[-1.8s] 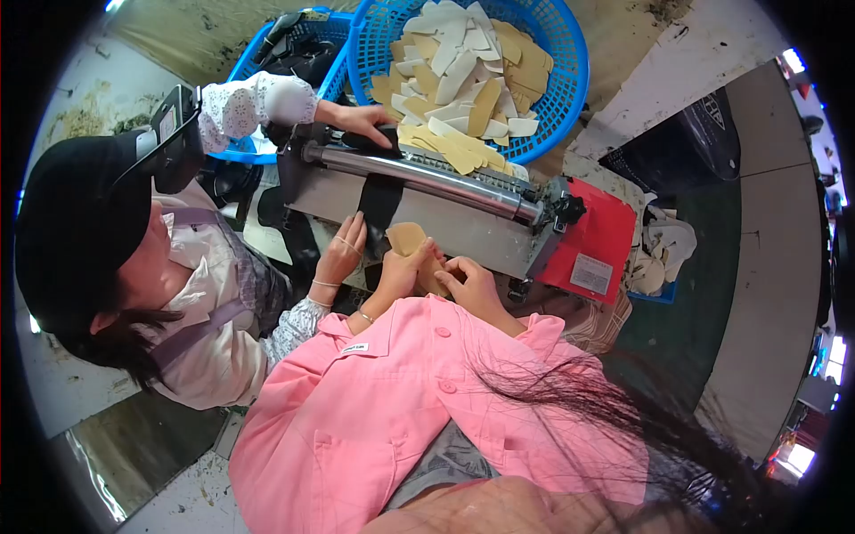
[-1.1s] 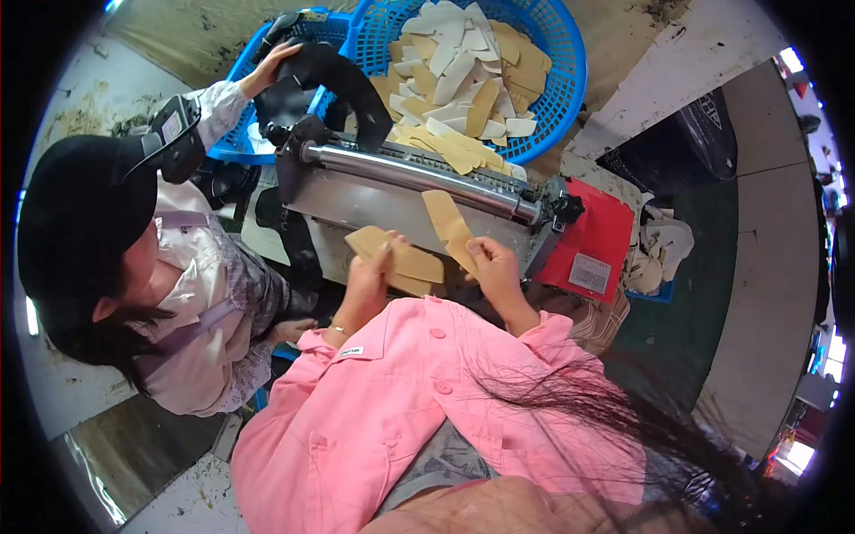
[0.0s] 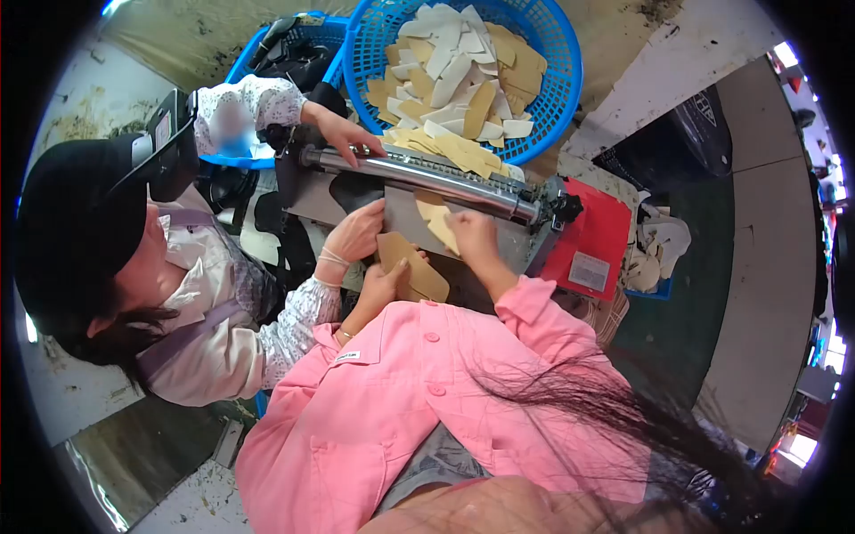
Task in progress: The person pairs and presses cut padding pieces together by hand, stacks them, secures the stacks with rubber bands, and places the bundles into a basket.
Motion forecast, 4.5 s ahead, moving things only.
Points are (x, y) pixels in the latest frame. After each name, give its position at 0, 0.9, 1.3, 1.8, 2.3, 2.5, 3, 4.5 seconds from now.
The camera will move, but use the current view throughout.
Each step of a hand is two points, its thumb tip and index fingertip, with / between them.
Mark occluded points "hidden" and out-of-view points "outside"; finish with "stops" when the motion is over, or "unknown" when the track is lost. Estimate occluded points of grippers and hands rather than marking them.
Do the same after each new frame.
left hand: (405, 258)/(413, 249) (404, 255)/(404, 253) (401, 260)/(405, 256) (402, 243)/(409, 247) (397, 235)/(413, 228) (400, 240)/(411, 230) (408, 246)/(417, 233) (405, 260)/(414, 253)
right hand: (448, 223)/(452, 229) (443, 253)/(446, 258) (445, 236)/(453, 255) (442, 240)/(450, 248) (425, 265)/(432, 264) (429, 255)/(422, 265) (440, 244)/(423, 254) (446, 240)/(451, 240)

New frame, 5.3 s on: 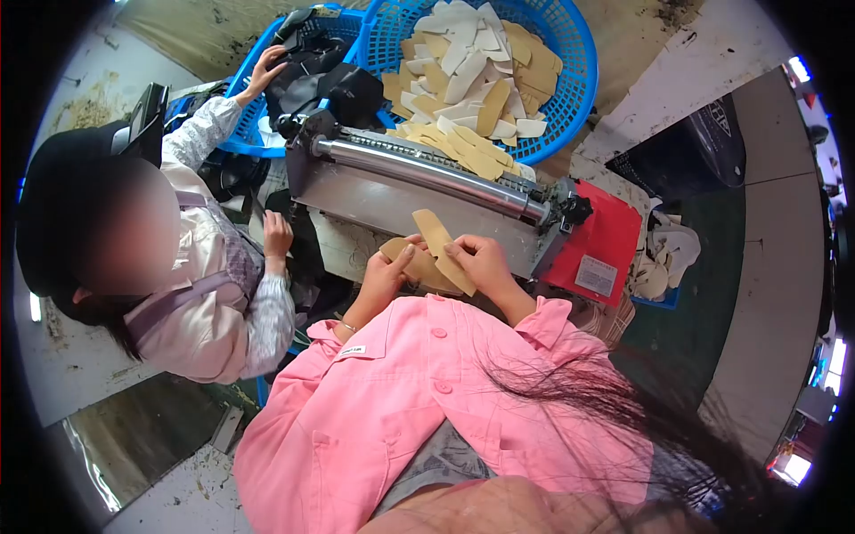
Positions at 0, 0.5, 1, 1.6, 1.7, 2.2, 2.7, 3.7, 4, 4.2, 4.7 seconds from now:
stack of tan padding pieces: (418, 264) (429, 258) (426, 261) (425, 251) (423, 249) (419, 239) (412, 258) (403, 263) (409, 247) (422, 235) hidden
left hand: (411, 247)/(418, 237) (427, 248)/(425, 251) (409, 251)/(406, 261) (415, 235)/(416, 242) (419, 234)/(418, 238) (401, 223)/(406, 219) (409, 228)/(415, 228) (389, 239)/(396, 233) (385, 220)/(394, 212) (437, 254)/(447, 214) (390, 260)/(397, 236)
right hand: (450, 245)/(452, 248) (447, 268)/(457, 263) (456, 228)/(455, 237) (449, 238)/(449, 246) (442, 244)/(446, 246) (432, 249)/(434, 247) (436, 242)/(439, 243) (441, 240)/(450, 254) (432, 253)/(447, 246) (434, 235)/(415, 248) (468, 239)/(454, 249)

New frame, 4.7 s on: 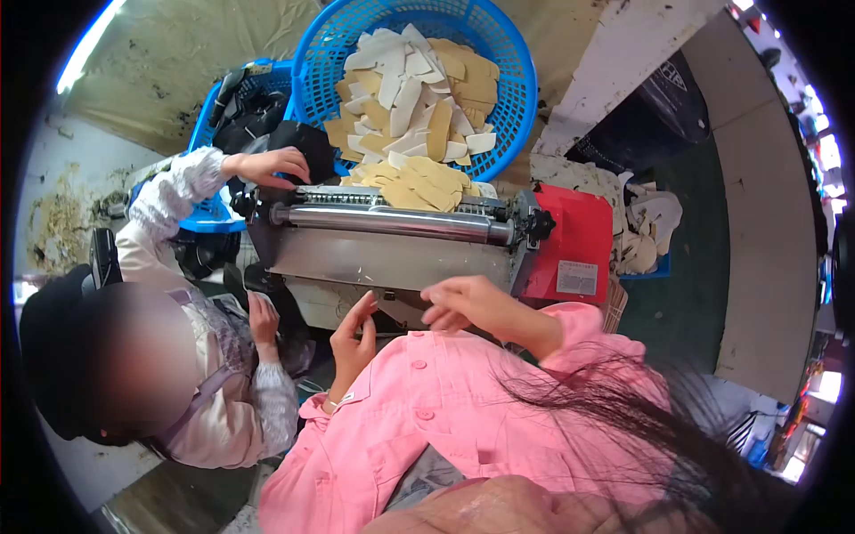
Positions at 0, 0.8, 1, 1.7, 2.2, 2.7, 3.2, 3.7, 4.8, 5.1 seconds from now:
stack of tan padding pieces: hidden hidden hidden hidden (399, 344) (382, 346) (369, 345) (407, 312) (381, 319) (348, 349)
handful of tan and white padding pieces: hidden (405, 157) (405, 104) hidden hidden hidden hidden hidden hidden hidden
left hand: (369, 319)/(369, 295) (383, 348)/(386, 337) (382, 351)/(385, 340) (377, 206)/(375, 213) (386, 330)/(388, 319) (386, 347)/(391, 340) (373, 337)/(387, 320) (415, 312)/(413, 295) (397, 313)/(397, 298) (353, 335)/(349, 317)
right hand: (434, 290)/(425, 299) (416, 178)/(418, 154) (413, 102)/(418, 85) (429, 191)/(414, 179) (432, 341)/(431, 333) (395, 337)/(394, 321) (411, 306)/(407, 296) (428, 302)/(429, 273) (399, 334)/(392, 302) (447, 306)/(447, 298)

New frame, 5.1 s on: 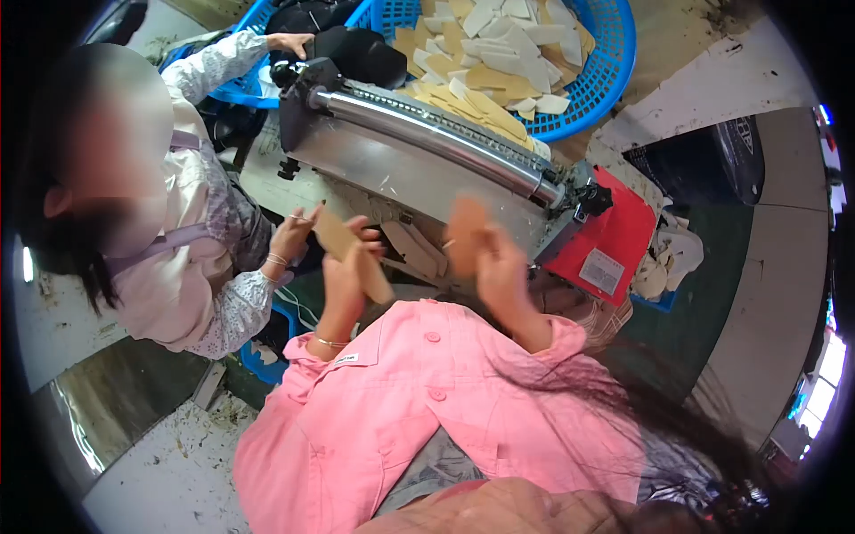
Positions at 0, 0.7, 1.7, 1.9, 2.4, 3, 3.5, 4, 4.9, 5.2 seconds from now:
stack of tan padding pieces: (350, 252) (402, 234) (411, 227) (406, 225) (382, 228) (396, 213) (396, 222) (396, 224) (398, 213) (415, 221)
left hand: (361, 238)/(363, 218) (390, 202)/(412, 185) (411, 205)/(418, 196) (406, 204)/(409, 200) (388, 210)/(392, 206) (411, 201)/(415, 201) (400, 215)/(404, 209) (402, 213)/(404, 212) (408, 210)/(409, 215) (422, 220)/(424, 221)
right hand: (475, 239)/(476, 232) (413, 237)/(415, 209) (442, 240)/(446, 243) (439, 247)/(443, 254) (451, 216)/(453, 226) (437, 237)/(445, 247) (440, 221)/(446, 227) (451, 217)/(453, 231) (427, 241)/(439, 244) (446, 250)/(453, 256)

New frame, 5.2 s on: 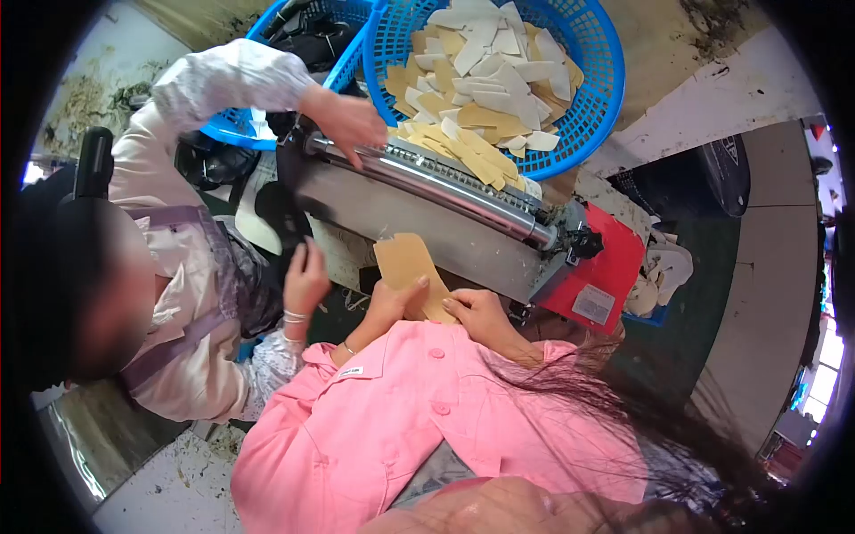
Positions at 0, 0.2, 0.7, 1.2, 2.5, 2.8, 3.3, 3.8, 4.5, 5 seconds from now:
stack of tan padding pieces: (414, 276) (416, 278) (412, 279) (415, 277) (425, 285) (417, 297) (409, 293) (430, 283) (427, 273) (438, 287)
tan padding piece: hidden hidden hidden hidden hidden (457, 265) (496, 173) hidden hidden hidden
left hand: (421, 276)/(422, 274) (426, 280)/(425, 276) (428, 280)/(423, 272) (429, 283)/(421, 276) (432, 283)/(430, 285) (427, 295)/(424, 298) (415, 289)/(429, 281) (444, 278)/(448, 275) (437, 270)/(445, 271) (449, 284)/(445, 279)
right hand: (446, 304)/(452, 308) (461, 288)/(462, 291) (450, 306)/(457, 306) (444, 305)/(455, 306) (457, 312)/(462, 308) (470, 272)/(474, 284) (472, 260)/(475, 271) (448, 311)/(460, 311) (443, 304)/(461, 290) (465, 305)/(468, 299)

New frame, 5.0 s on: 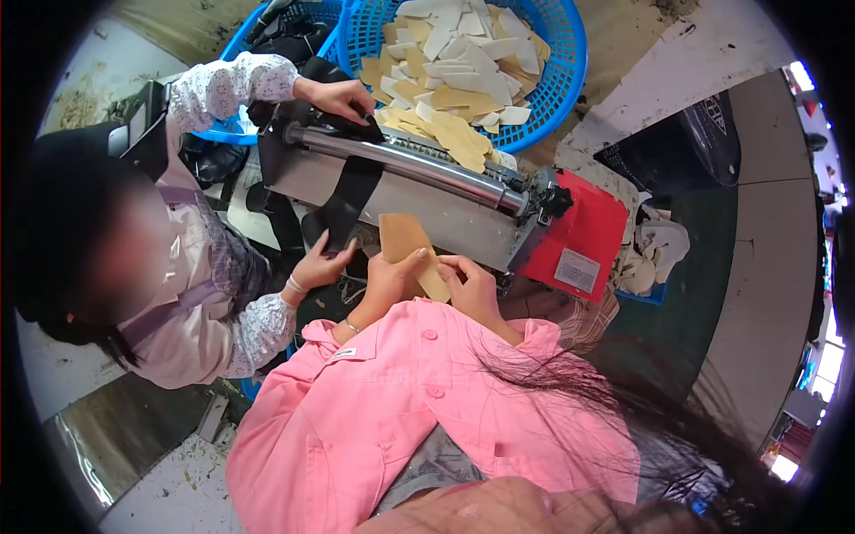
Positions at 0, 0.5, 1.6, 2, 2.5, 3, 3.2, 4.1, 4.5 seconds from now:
stack of tan padding pieces: (412, 254) (380, 270) (386, 283) (388, 267) (384, 262) (383, 267) (382, 268) (384, 263) (383, 270)
tan padding piece: hidden hidden (443, 229) (436, 184) hidden hidden hidden hidden hidden
left hand: (422, 251)/(419, 247) (374, 257)/(388, 247) (393, 273)/(392, 263) (398, 257)/(399, 255) (390, 254)/(393, 250) (391, 249)/(395, 248) (397, 252)/(396, 251) (394, 252)/(392, 246) (368, 254)/(390, 250)
right hand: (437, 269)/(441, 264) (465, 251)/(470, 258) (450, 259)/(452, 258) (425, 253)/(441, 261) (434, 219)/(437, 231) (423, 251)/(430, 254) (430, 272)/(438, 272) (427, 274)/(436, 279) (443, 208)/(437, 221)

